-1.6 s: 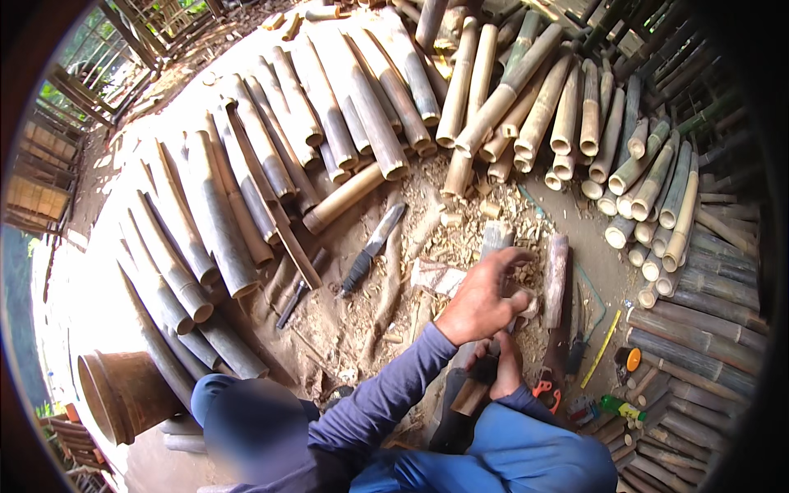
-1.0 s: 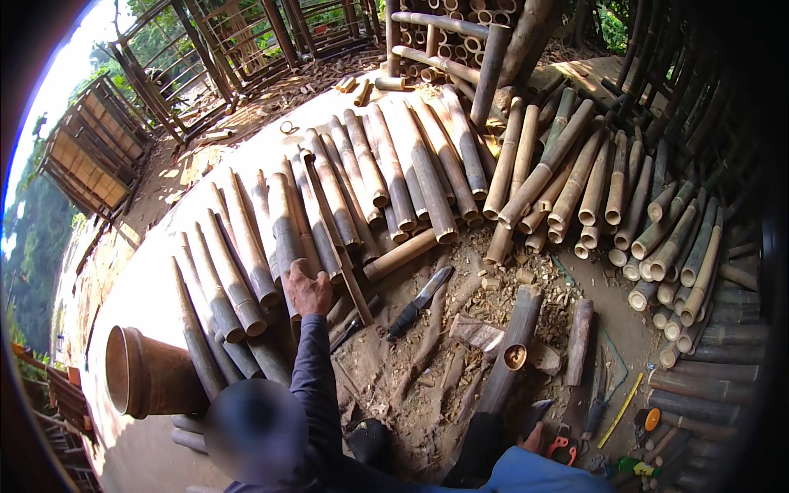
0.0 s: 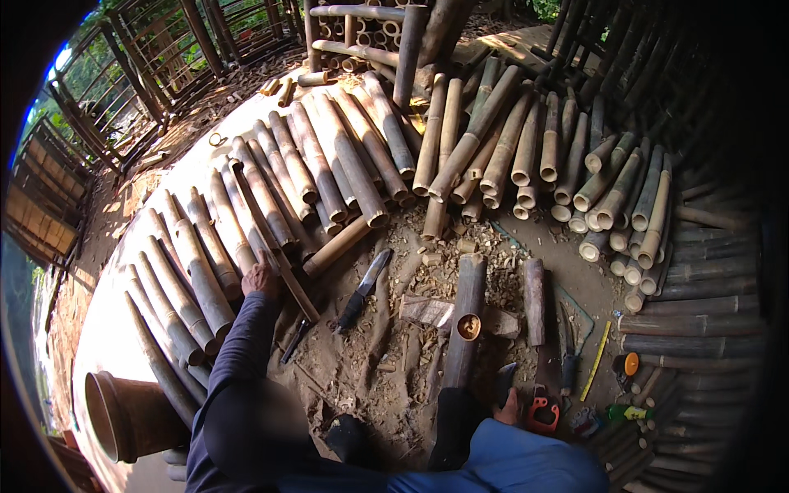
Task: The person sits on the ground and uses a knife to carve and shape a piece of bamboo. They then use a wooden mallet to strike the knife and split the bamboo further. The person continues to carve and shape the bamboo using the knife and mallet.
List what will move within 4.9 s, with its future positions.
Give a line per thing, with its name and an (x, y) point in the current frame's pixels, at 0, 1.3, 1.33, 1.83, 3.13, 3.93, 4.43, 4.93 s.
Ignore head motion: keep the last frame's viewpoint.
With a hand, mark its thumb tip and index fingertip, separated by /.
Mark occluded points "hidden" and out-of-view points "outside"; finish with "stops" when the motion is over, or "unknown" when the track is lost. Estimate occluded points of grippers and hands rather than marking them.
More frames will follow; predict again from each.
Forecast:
long dark bamboo tube: (238, 232) (475, 190) (470, 164) (504, 204) (538, 260) (510, 262) (518, 266) (531, 268)
long knife with dark wrapped handle: (567, 351) (567, 351) (567, 351) (550, 355) (507, 396) (513, 353) (524, 328) (527, 308)
short broad-bladed knife: (504, 383) (532, 398) stops
left hand: (266, 275)/(252, 256) (388, 251)/(377, 215) (402, 228)/(389, 192) (449, 203)/(435, 180) (456, 242)/(441, 216) (419, 242)/(399, 219) (430, 247)/(401, 223) (433, 253)/(412, 231)
right hand: (486, 407)/(506, 387) (549, 337)/(545, 335) (557, 341)/(561, 335) (548, 384)/(566, 379) (510, 420)/(529, 415) (494, 386)/(512, 376) (494, 352)/(503, 348) (491, 331)/(509, 329)

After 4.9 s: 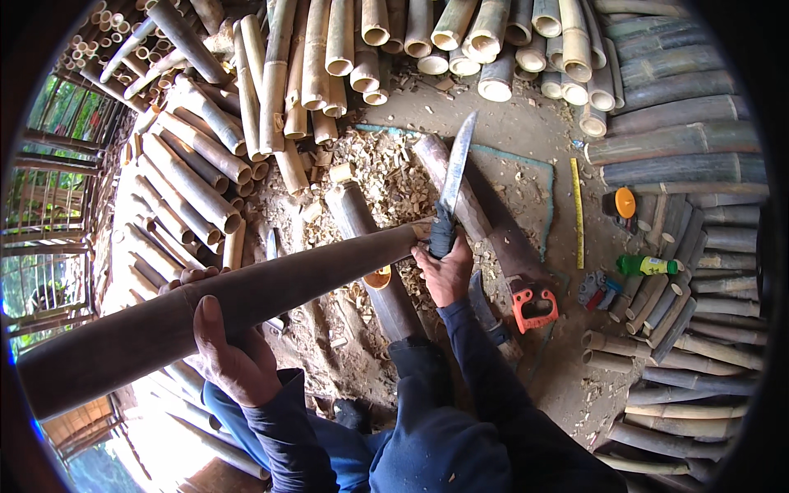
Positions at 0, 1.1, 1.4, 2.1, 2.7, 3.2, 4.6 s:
long dark bamboo tube: (219, 308) (224, 317) (225, 316) (233, 316) (234, 317) (232, 311) (236, 300)
long knife with dark wrapped handle: (450, 195) (431, 244) (430, 223) (427, 219) (437, 234) (435, 221) (428, 232)
left hand: (195, 301)/(187, 275) (193, 345)/(170, 285) (200, 334)/(164, 280) (236, 364)/(172, 280) (245, 367)/(174, 276) (236, 355)/(173, 267) (211, 336)/(162, 263)
right hand: (416, 249)/(439, 232) (445, 295)/(462, 270) (439, 280)/(455, 258) (440, 276)/(456, 263) (444, 274)/(457, 264) (441, 277)/(456, 270) (431, 278)/(446, 270)

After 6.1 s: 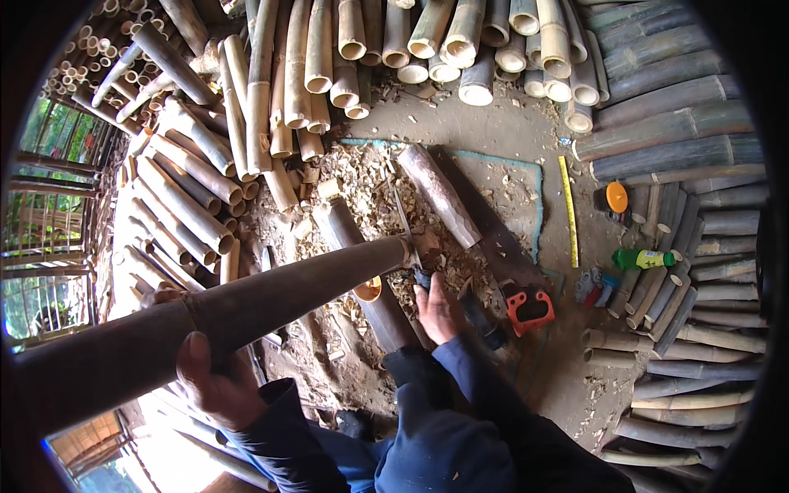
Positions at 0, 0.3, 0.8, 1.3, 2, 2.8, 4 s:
long dark bamboo tube: (216, 320) (217, 333) (217, 338) (219, 338) (217, 336) (211, 334) (221, 337)
left hand: (179, 337)/(158, 295) (171, 343)/(151, 310) (191, 372)/(155, 315) (186, 353)/(153, 311) (215, 339)/(176, 322) (176, 331)/(169, 315) (178, 354)/(160, 335)
right hand: (417, 288)/(432, 275) (428, 298)/(444, 288) (424, 286)/(438, 273) (411, 290)/(428, 271) (406, 290)/(424, 280) (418, 298)/(433, 283) (414, 298)/(436, 276)

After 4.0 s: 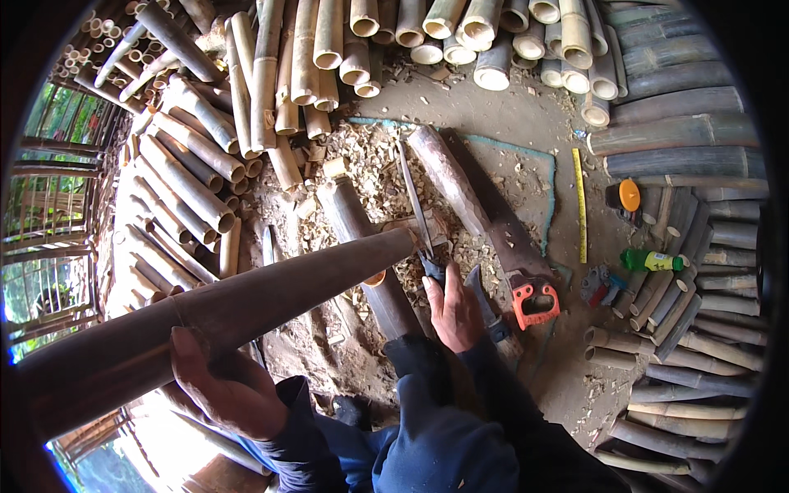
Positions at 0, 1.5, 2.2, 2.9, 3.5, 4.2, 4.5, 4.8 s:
long dark bamboo tube: (219, 318) (213, 302) (215, 306) (209, 312) (217, 315) (211, 321) (214, 322) (209, 317)
left hand: (171, 337)/(155, 314) (203, 312)/(160, 301) (169, 330)/(140, 274) (164, 321)/(142, 278) (194, 362)/(145, 283) (194, 379)/(144, 300) (208, 386)/(152, 301) (200, 368)/(146, 273)

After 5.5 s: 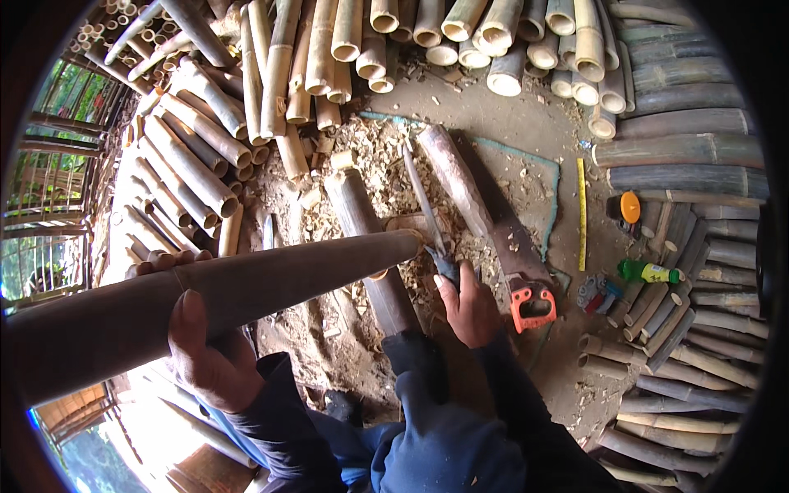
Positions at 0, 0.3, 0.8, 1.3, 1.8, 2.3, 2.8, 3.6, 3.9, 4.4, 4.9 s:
long dark bamboo tube: (216, 296) (218, 295) (221, 302) (231, 295) (225, 271) (213, 294) (218, 290) (216, 304) stops
left hand: (187, 294)/(151, 256) (192, 302)/(154, 251) (218, 308)/(181, 287) (187, 323)/(144, 252) (204, 262)/(169, 241) (191, 302)/(150, 255) (192, 322)/(152, 251) (179, 307)/(154, 267) (183, 330)/(153, 275) (194, 309)/(156, 263) (196, 301)/(154, 258)

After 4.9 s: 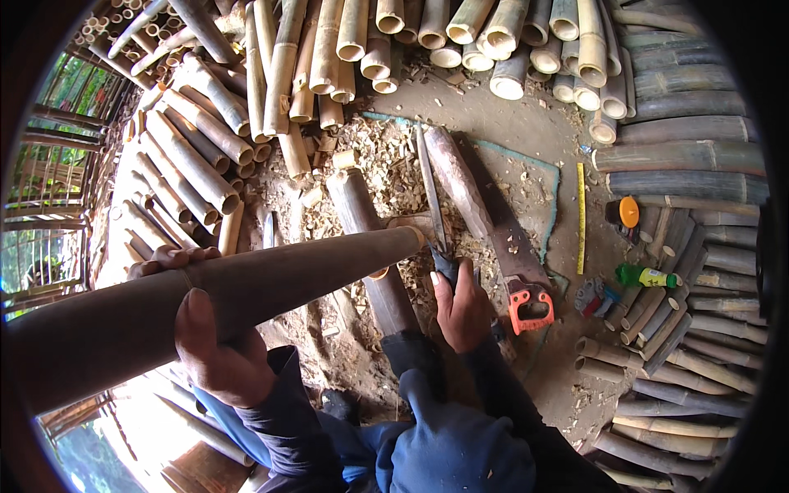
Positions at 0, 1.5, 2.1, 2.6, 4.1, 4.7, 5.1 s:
long dark bamboo tube: (219, 297) (218, 299) (220, 302) (212, 309) (223, 317) (217, 323) (215, 324)
long knife with dark wrapped handle: (435, 212) (430, 229) (428, 229) (424, 220) (427, 222) (420, 221) (420, 220)
left hand: (194, 296)/(153, 252) (195, 339)/(151, 253) (190, 308)/(149, 265) (202, 321)/(150, 264) (224, 374)/(152, 289) (232, 378)/(156, 292) (227, 381)/(156, 301)

